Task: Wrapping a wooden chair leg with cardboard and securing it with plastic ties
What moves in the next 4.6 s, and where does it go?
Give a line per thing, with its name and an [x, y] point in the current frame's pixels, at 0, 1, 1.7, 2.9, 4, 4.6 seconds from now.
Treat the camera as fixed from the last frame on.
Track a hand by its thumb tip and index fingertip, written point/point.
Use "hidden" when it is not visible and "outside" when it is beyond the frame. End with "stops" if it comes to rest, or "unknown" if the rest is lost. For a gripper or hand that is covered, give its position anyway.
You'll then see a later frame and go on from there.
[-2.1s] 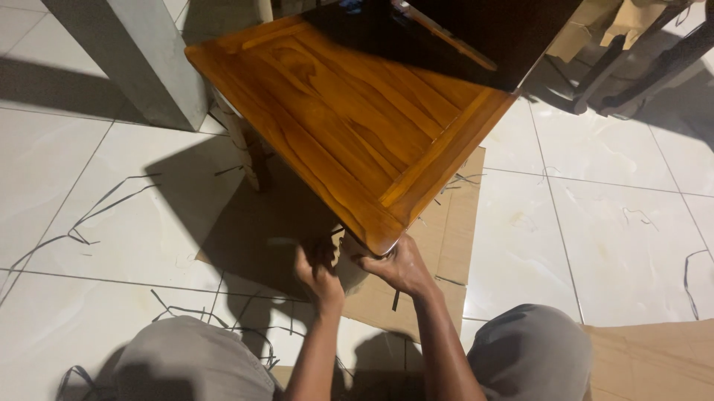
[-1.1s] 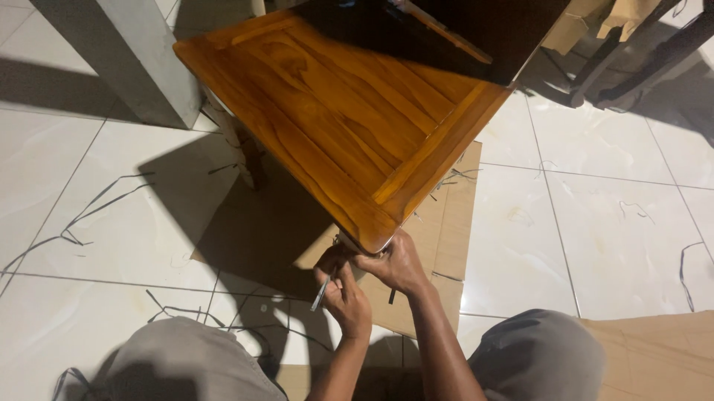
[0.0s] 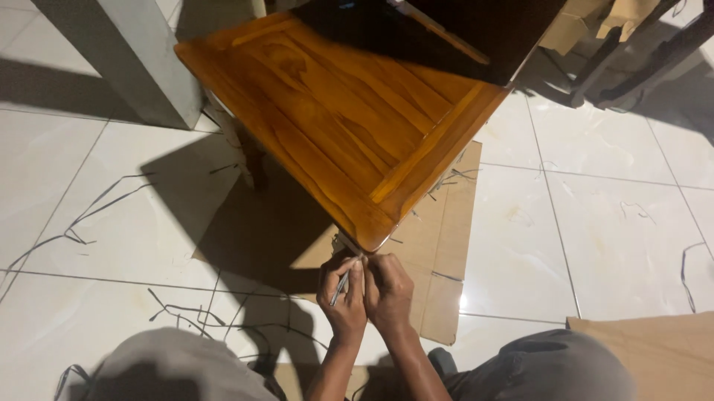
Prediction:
dark plastic tie: [357, 260] [350, 275] [352, 269] [352, 264] [357, 269] [363, 260]
left hand: [359, 267]/[358, 265] [353, 281]/[350, 282] [348, 284]/[347, 285] [348, 269]/[345, 273] [351, 265]/[350, 284] [351, 275]/[363, 271]
right hand: [366, 265]/[366, 263] [364, 296]/[357, 296] [354, 269]/[354, 278] [357, 290]/[353, 265] [360, 276]/[359, 275] [354, 275]/[352, 266]

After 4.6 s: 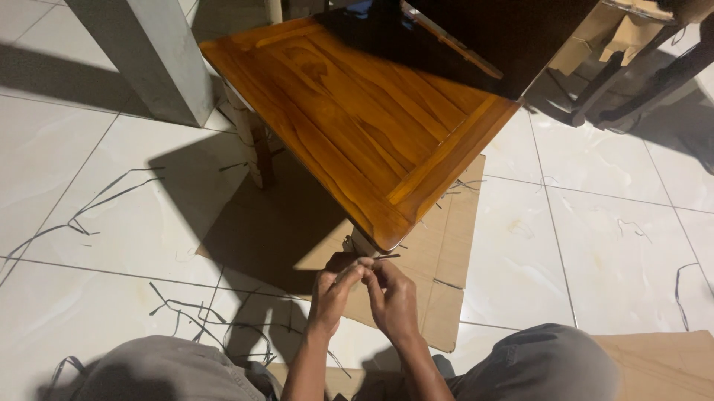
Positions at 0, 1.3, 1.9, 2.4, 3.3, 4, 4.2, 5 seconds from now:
left hand: [360, 273]/[371, 270] [341, 265]/[342, 257] [339, 266]/[340, 249] [335, 261]/[324, 243] [363, 257]/[360, 258] [360, 262]/[358, 253] [359, 263]/[365, 255] [361, 264]/[364, 257]
right hand: [364, 272]/[361, 263] [387, 262]/[385, 256] [393, 267]/[391, 271] [403, 251]/[399, 254] [398, 243]/[394, 250] [369, 273]/[370, 264] [370, 275]/[371, 267] [373, 268]/[378, 261]

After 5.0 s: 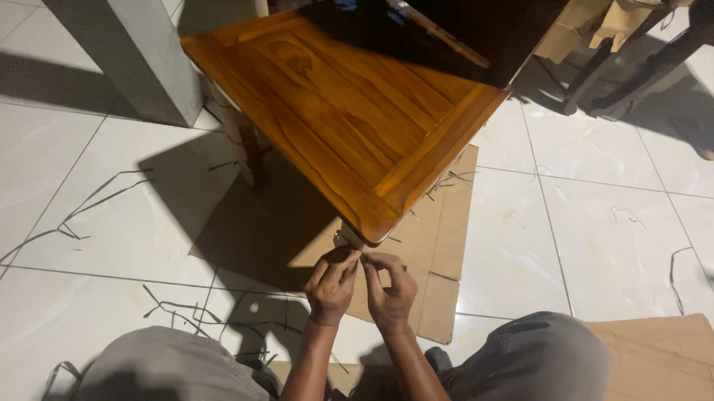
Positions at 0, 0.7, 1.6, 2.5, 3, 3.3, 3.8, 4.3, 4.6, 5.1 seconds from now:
left hand: [353, 259]/[356, 252] [353, 258]/[353, 254] [356, 255]/[354, 253] [349, 248]/[343, 248] [354, 248]/[347, 249] [355, 248]/[345, 250] [356, 268]/[340, 256] [357, 270]/[341, 267] [358, 274]/[340, 265] [301, 300]/[291, 286]
right hand: [365, 263]/[370, 256] [360, 265]/[360, 253] [359, 261]/[356, 258] [386, 255]/[383, 259] [401, 252]/[395, 256] [406, 244]/[401, 252] [372, 262]/[375, 248] [357, 279]/[366, 252] [349, 288]/[359, 266] [311, 329]/[317, 311]

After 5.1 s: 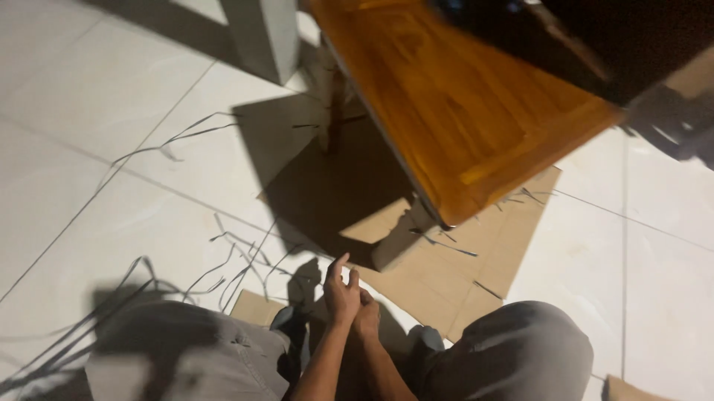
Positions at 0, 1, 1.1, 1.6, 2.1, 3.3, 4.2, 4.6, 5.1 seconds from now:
dark plastic tie: hidden [263, 296] [256, 296] [276, 269] [329, 286] [424, 271] [422, 271] [427, 275] [421, 272]
left hand: [354, 271]/[349, 255] [278, 301]/[267, 289] [273, 300]/[262, 292] [280, 273]/[273, 267] [332, 308]/[331, 299] [373, 252]/[376, 259] [394, 223]/[402, 224] [399, 233]/[410, 217] [383, 245]/[381, 235]
right hand: [353, 302]/[361, 287] [305, 329]/[302, 320] [305, 329]/[301, 320] [318, 276]/[311, 278] [339, 256]/[334, 269] [444, 290]/[435, 292] [420, 226]/[425, 230] [421, 234]/[423, 237] [421, 244]/[421, 250]

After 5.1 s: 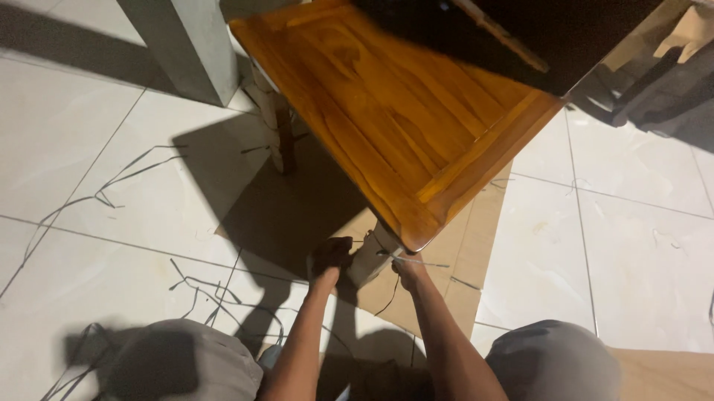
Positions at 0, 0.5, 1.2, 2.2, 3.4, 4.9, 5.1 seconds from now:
dark plastic tie: [396, 278] [373, 272] [369, 274] [365, 280] [371, 285] [367, 281] [367, 279]
left hand: [354, 257]/[351, 247] [354, 273]/[347, 273] [365, 278]/[364, 277] [364, 284]/[364, 286] [365, 284]/[369, 283] stops
right hand: [392, 250]/[392, 256] [392, 261]/[391, 265] [380, 281]/[378, 280] [368, 283]/[370, 285] [379, 303]/[377, 295] [368, 293]/[370, 287] [372, 291]/[370, 292]

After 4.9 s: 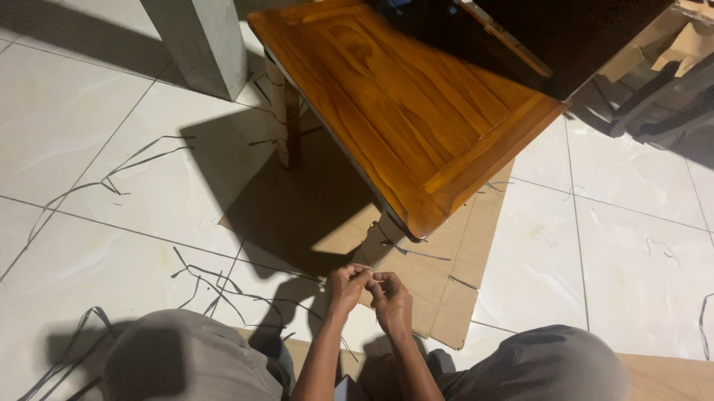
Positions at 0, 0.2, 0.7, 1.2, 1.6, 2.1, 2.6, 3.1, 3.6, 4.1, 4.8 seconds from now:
left hand: [368, 275]/[372, 274] [369, 276]/[371, 274] [364, 279]/[363, 281] [353, 265]/[359, 272] [362, 266]/[367, 273] [367, 280]/[371, 274] [364, 275]/[359, 274] [357, 268]/[356, 271] [357, 265]/[358, 271] [362, 264]/[362, 269] [355, 266]/[353, 263]
right hand: [372, 285]/[374, 279] [377, 283]/[374, 284] [375, 285]/[372, 273] [375, 274]/[374, 276] [376, 274]/[373, 279] [371, 276]/[372, 278] [380, 274]/[378, 275] [386, 271]/[382, 274] [383, 275]/[379, 274] [389, 268]/[387, 267] [387, 268]/[384, 270]

